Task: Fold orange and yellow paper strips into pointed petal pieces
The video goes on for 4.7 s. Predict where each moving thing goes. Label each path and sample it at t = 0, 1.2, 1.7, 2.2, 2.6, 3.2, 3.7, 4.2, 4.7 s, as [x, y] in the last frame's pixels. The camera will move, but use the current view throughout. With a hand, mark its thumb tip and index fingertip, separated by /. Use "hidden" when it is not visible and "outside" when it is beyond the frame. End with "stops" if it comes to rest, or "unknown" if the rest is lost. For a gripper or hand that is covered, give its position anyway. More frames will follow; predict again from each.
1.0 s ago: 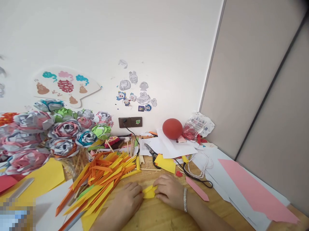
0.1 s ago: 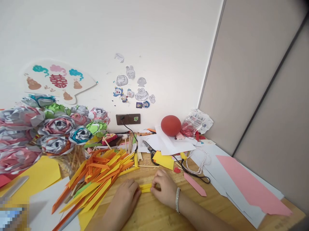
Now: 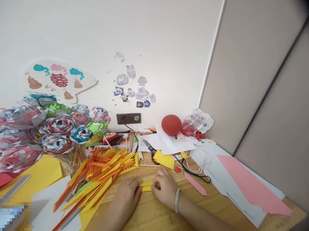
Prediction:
left hand: [138, 186]/[139, 192] [137, 188]/[138, 189] [143, 189]/[142, 195] [141, 189]/[140, 191] [143, 189]/[142, 193] [144, 187]/[140, 196] [146, 188]/[141, 197] [147, 187]/[148, 186] [149, 187]/[148, 192]
right hand: [153, 187]/[154, 190] [157, 191]/[151, 186] [150, 187]/[149, 189] [151, 189]/[149, 183] [153, 184]/[153, 185] [153, 187]/[154, 186] [152, 188]/[149, 188] stops

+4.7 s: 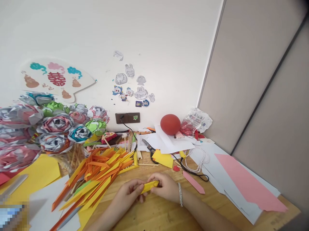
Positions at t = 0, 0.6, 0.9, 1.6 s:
right hand: [153, 191]/[147, 184] [149, 188]/[149, 185] stops

